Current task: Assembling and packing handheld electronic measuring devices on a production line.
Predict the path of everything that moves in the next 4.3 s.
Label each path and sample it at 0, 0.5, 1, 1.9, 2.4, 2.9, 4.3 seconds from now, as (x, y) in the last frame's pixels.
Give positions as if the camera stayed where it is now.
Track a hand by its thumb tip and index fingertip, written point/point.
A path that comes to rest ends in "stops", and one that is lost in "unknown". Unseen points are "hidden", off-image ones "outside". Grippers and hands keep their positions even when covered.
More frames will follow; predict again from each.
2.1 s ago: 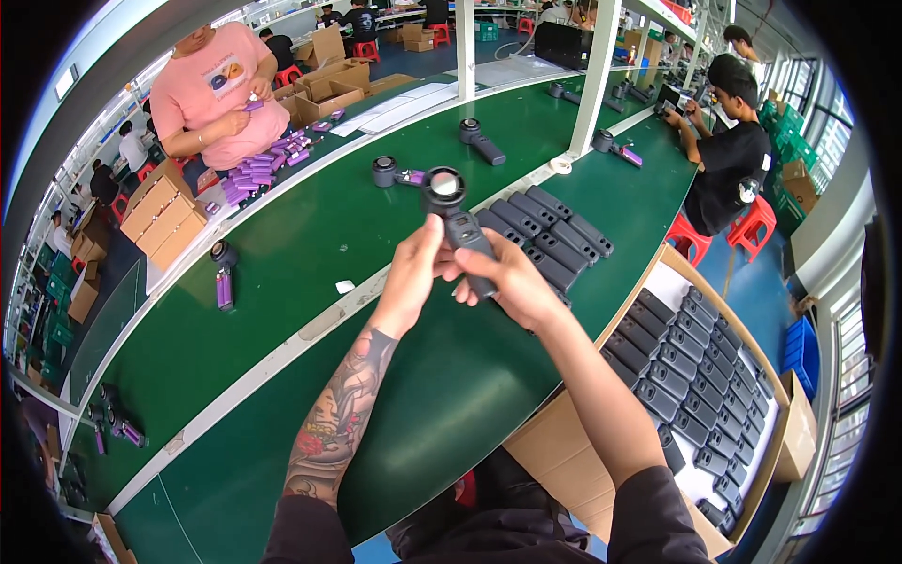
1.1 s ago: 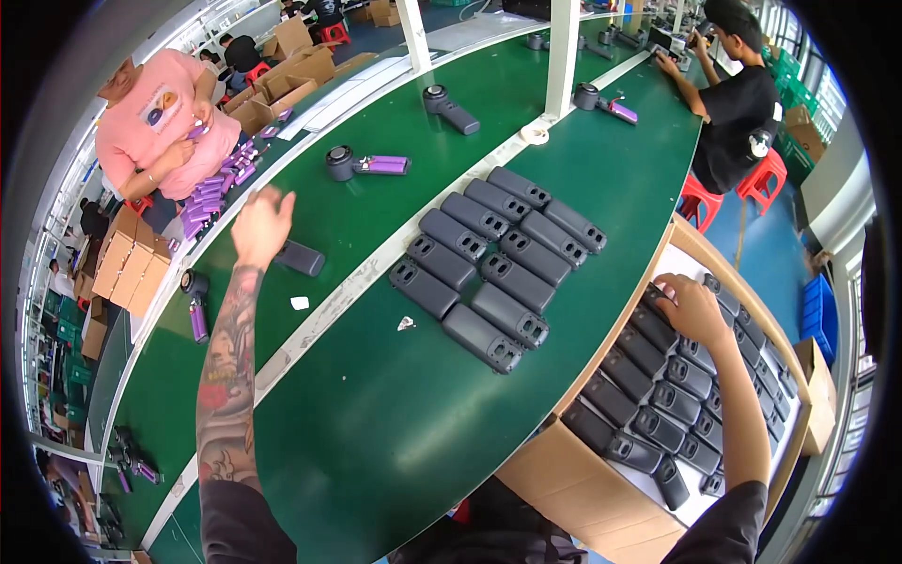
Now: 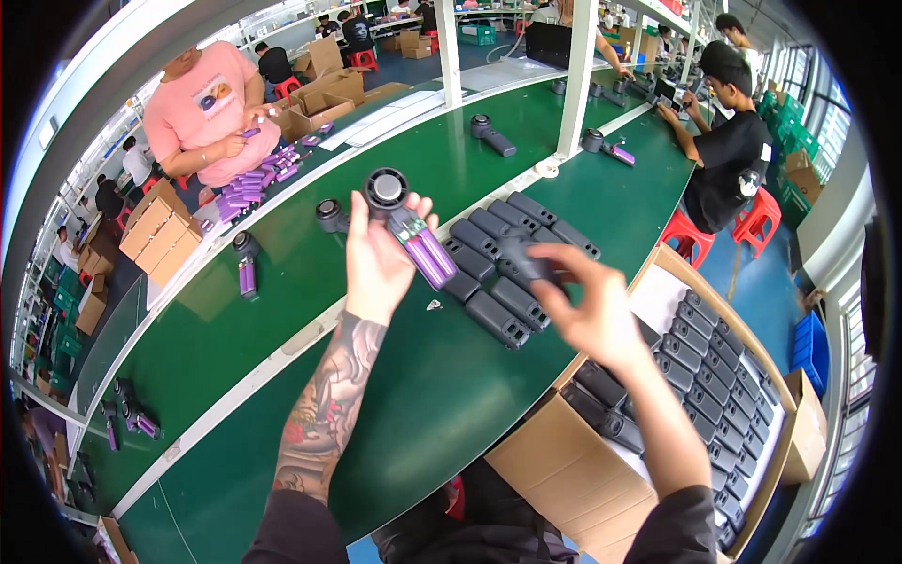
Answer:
dark gray handheld device with round head: (409, 228) (421, 231) (446, 229) (430, 288) (376, 260) (415, 187) (415, 187)
dark gray handheld device with round head: (247, 264) (247, 264) (247, 264) (280, 231) (291, 236) (342, 281) (382, 296)
dark gray plastic handle cover: (524, 262) (451, 269) (477, 261) hidden hidden hidden hidden
dark gray plastic handle cover: hidden hidden hidden hidden hidden (638, 298) (417, 308)
left hand: (352, 194)/(399, 187) (424, 233)/(438, 210) (470, 273)/(472, 222) (297, 249)/(269, 248) (310, 258)/(313, 251) (341, 272)/(357, 266) (389, 294)/(409, 281)
right hand: (552, 291)/(542, 256) (457, 295)/(460, 260) (470, 290)/(474, 245) (434, 298)/(426, 311) (389, 277)/(384, 286) (633, 291)/(626, 284) (426, 334)/(420, 300)

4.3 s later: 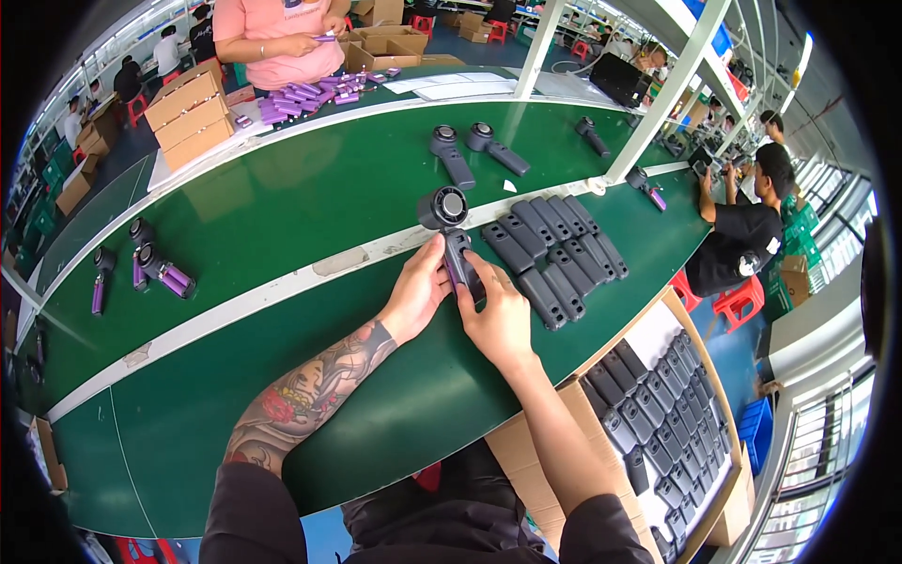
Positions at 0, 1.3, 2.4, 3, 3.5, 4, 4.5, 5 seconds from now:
dark gray handheld device with round head: (454, 240) (403, 249) (499, 158) stops
dark gray handheld device with round head: (165, 271) (200, 253) (422, 250) (413, 269) (409, 246) (409, 239) (399, 240) (426, 246)
dark gray plastic handle cover: hidden hidden (615, 338) (627, 337) (479, 256) (425, 264) (414, 258) hidden
left hand: (441, 243)/(459, 238) (227, 254)/(194, 258) (397, 236)/(411, 241) (416, 250)/(430, 258) (396, 242)/(415, 234) (416, 254)/(424, 237) (421, 267)/(410, 235) (282, 224)/(254, 214)
right hand: (466, 292)/(471, 258) (403, 256)/(383, 257) (633, 341)/(628, 330) (640, 348)/(636, 329) (490, 285)/(490, 255) (428, 285)/(433, 247) (412, 284)/(412, 237) (449, 269)/(417, 256)

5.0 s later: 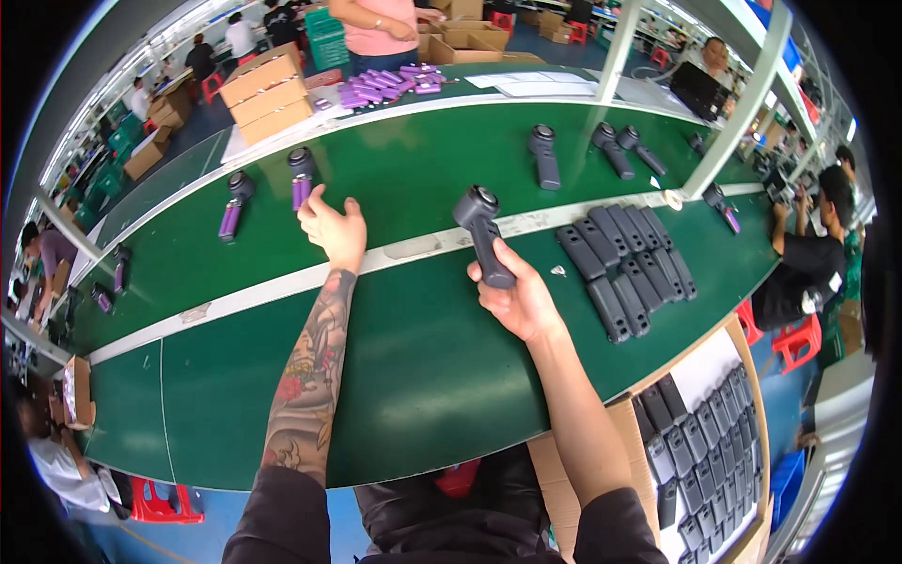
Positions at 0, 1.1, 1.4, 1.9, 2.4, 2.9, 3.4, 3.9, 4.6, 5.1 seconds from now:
dark gray handheld device with round head: (483, 235) (567, 154) stops
dark gray handheld device with round head: (300, 178) (438, 230) (431, 238) (422, 239) (429, 234) (421, 228) (457, 228) (514, 147) stops
dark gray handheld device with round head: (234, 204) (234, 204) (234, 204) (234, 204) (234, 204) (234, 204) (234, 204) (318, 168) (442, 225) (444, 233)
dark gray plastic handle cover: hidden (661, 488) (669, 474) (570, 332) (456, 262) (445, 249) hidden hidden hidden hidden
left hand: (352, 204)/(326, 191) (423, 209)/(440, 216) (418, 224)/(432, 229) (418, 228)/(440, 229) (435, 240)/(454, 231) (446, 252)/(442, 227) (407, 227)/(396, 206) (326, 187)/(307, 184) (421, 203)/(439, 212) (438, 217)/(448, 227)
right hand: (507, 264)/(478, 248) (678, 475)/(686, 464) (667, 496)/(682, 470) (590, 347)/(577, 320) (460, 282)/(461, 246) (444, 275)/(447, 227) (456, 263)/(453, 238) (466, 260)/(464, 236) (665, 399)/(668, 373) (656, 400)/(655, 370)

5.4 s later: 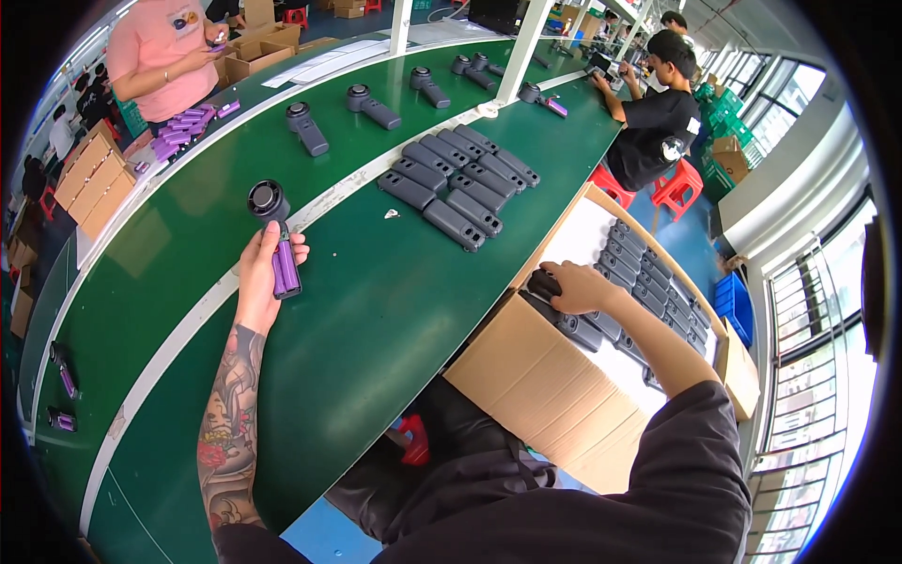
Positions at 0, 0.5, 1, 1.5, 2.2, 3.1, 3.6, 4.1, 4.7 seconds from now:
dark gray handheld device with round head: (279, 238) (277, 236) (279, 239) (264, 239) (233, 240) (271, 223) (262, 228) (321, 198) (295, 143)
bunch of dark gray plastic handle covers: (544, 285) (538, 295) (545, 295) (444, 246) (314, 314) stops
left hand: (275, 223)/(289, 229) (272, 221)/(288, 225) (274, 224)/(289, 227) (261, 229)/(274, 232) (221, 239)/(230, 235) (266, 247)/(267, 227) (276, 245)/(262, 226) (253, 246)/(268, 236) (244, 244)/(258, 241)
right hand: (559, 296)/(546, 268) (546, 313)/(531, 280) (561, 312)/(547, 275) (456, 269)/(450, 223) (331, 281)/(324, 247) (280, 269)/(267, 221) (292, 263)/(272, 225) (325, 207)/(311, 210) (607, 238)/(601, 243)

